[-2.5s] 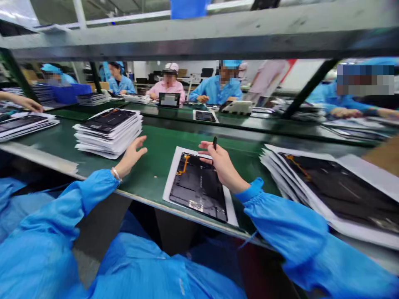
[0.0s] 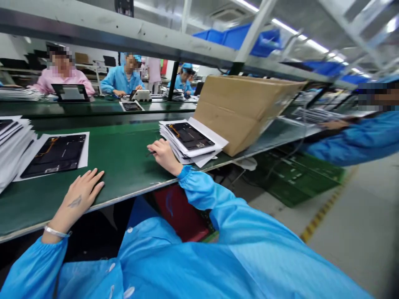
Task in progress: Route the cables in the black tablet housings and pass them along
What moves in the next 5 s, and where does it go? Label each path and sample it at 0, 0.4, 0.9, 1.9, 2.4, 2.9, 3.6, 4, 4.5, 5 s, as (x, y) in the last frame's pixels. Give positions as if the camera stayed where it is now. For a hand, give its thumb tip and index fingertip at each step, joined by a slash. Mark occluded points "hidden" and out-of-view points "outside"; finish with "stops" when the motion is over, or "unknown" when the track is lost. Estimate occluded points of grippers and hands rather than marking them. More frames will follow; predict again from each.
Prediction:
black tablet housing on white sheet: (190, 135) (186, 134) (184, 134) (145, 152) (123, 170) (127, 168) stops
black tweezers: (152, 152) hidden hidden (141, 191) (133, 185) (138, 196) (134, 194) (122, 202) (123, 194) (124, 205)
left hand: (101, 183)/(103, 173) (101, 186)/(104, 175) (99, 193)/(105, 177) (105, 180)/(110, 178) (102, 206)/(106, 200) (109, 196)/(111, 193) (111, 188)/(113, 190) (109, 186)/(110, 189) (108, 187)/(110, 188) (105, 191)/(108, 195)
right hand: (150, 154)/(150, 146) (200, 148)/(194, 151) (199, 149)/(193, 152) (142, 173)/(138, 176) (125, 182)/(117, 182) (121, 199)/(118, 197) (127, 192)/(115, 184) (120, 190)/(115, 195) (114, 188)/(114, 193) (117, 195)/(110, 193)

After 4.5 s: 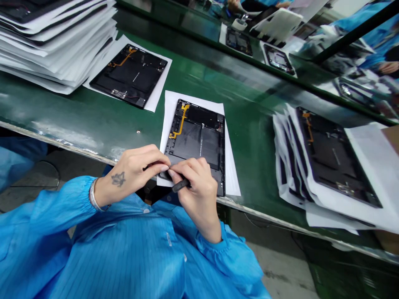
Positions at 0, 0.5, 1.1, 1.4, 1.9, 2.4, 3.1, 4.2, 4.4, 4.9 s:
black tweezers: (180, 185) (175, 200) (172, 201) (170, 202) hidden hidden hidden hidden hidden hidden
left hand: (167, 165)/(169, 167) (161, 166)/(161, 169) (155, 165)/(157, 165) (148, 171)/(161, 164) (156, 179)/(161, 172) (153, 172)/(165, 155) (163, 177)/(174, 159) stops
right hand: (172, 168)/(169, 174) (171, 178)/(164, 171) (173, 180)/(162, 172) (172, 179)/(163, 171) (186, 214)/(179, 160) (188, 179)/(168, 164) (180, 178)/(165, 170) (184, 179)/(163, 165) (183, 179)/(163, 167) (180, 179)/(165, 169)

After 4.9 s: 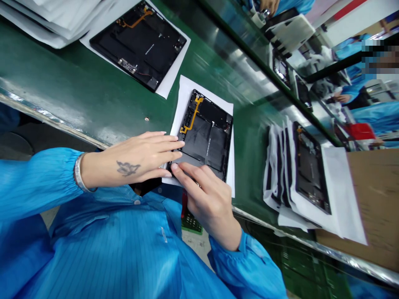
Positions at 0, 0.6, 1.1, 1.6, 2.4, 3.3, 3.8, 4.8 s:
black tweezers: hidden hidden hidden hidden (192, 221) (216, 181) (214, 183) (223, 192)
left hand: (171, 173)/(184, 156) (167, 172)/(180, 153) (170, 172)/(182, 155) (165, 172)/(179, 149) (159, 169)/(177, 164) (168, 177)/(185, 169) (167, 177)/(184, 170) (159, 174)/(172, 171)
right hand: (187, 177)/(172, 166) (187, 177)/(174, 167) (184, 174)/(171, 166) (214, 177)/(220, 161) (182, 189)/(184, 180) (194, 170)/(184, 171) (193, 172)/(183, 172) (198, 179)/(189, 179)

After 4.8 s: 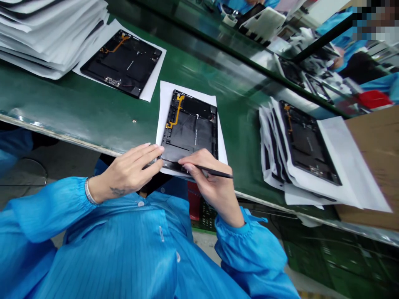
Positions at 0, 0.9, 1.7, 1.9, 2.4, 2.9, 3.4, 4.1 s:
black tablet housing on white sheet: (190, 133) (190, 133) (190, 133) (181, 134) (181, 133) (181, 128) stops
black tweezers: (206, 170) (210, 185) (266, 193) (229, 229) (220, 213) (238, 212) (221, 199) (243, 170)
left hand: (153, 167)/(162, 162) (169, 168)/(178, 162) (159, 167)/(165, 169) (145, 160)/(152, 159) (142, 161)/(147, 164) (180, 166)/(187, 161) (183, 164)/(189, 158) (184, 174)/(191, 162)
right hand: (185, 164)/(177, 165) (190, 176)/(181, 175) (246, 180)/(238, 172) (203, 196)/(200, 180) (204, 185)/(196, 177) (213, 180)/(211, 165) (207, 172)/(204, 163) (215, 161)/(205, 164)

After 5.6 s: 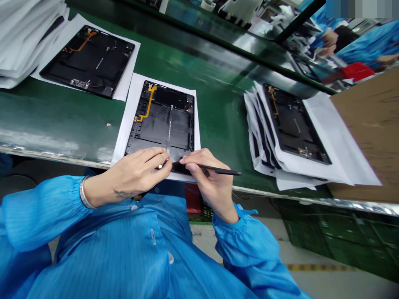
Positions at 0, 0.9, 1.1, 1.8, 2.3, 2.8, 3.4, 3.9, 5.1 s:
black tablet housing on white sheet: (162, 125) (162, 125) (162, 125) (162, 125) (162, 125) (162, 125) (151, 108) (92, 50) (95, 59)
black tweezers: (212, 169) (230, 157) (232, 162) (209, 164) (230, 158) (233, 150) (232, 152) (232, 151) hidden
left hand: (163, 170)/(170, 164) (160, 171)/(171, 165) (160, 170)/(171, 164) (158, 168)/(169, 164) (160, 162)/(171, 159) (131, 109)/(125, 89) (145, 81)/(139, 82) outside (114, 97)/(126, 84)
right hand: (186, 161)/(179, 165) (204, 157)/(198, 161) (206, 158)/(198, 161) (184, 160)/(178, 164) (207, 152)/(192, 155) (221, 141)/(198, 146) (223, 143)/(202, 145) (223, 144)/(198, 150) (329, 167)/(306, 167)

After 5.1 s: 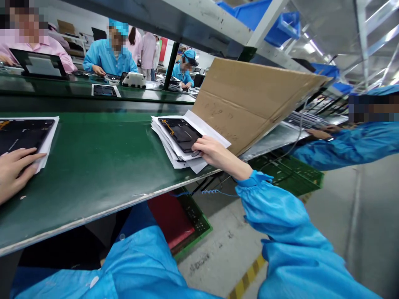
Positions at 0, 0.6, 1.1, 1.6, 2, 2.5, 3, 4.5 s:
black tablet housing on white sheet: (183, 135) (182, 136) (181, 114) (111, 170) (103, 170) (103, 171) (96, 170) (96, 170)
black tweezers: hidden hidden hidden (98, 238) (86, 236) (112, 220) (111, 209) (88, 224)
left hand: (37, 167)/(50, 152) (37, 164)/(44, 155) (62, 168)/(74, 161) (72, 176)/(70, 163) (61, 187)/(62, 160) (60, 229)/(70, 227) (57, 219)/(70, 215) (69, 208)/(73, 199)
right hand: (199, 150)/(193, 155) (198, 155)/(191, 158) (191, 119)/(190, 122) (91, 209)/(89, 212) (86, 205)/(73, 217) (110, 201)/(100, 212) (97, 212)/(84, 208) (81, 209)/(77, 218)

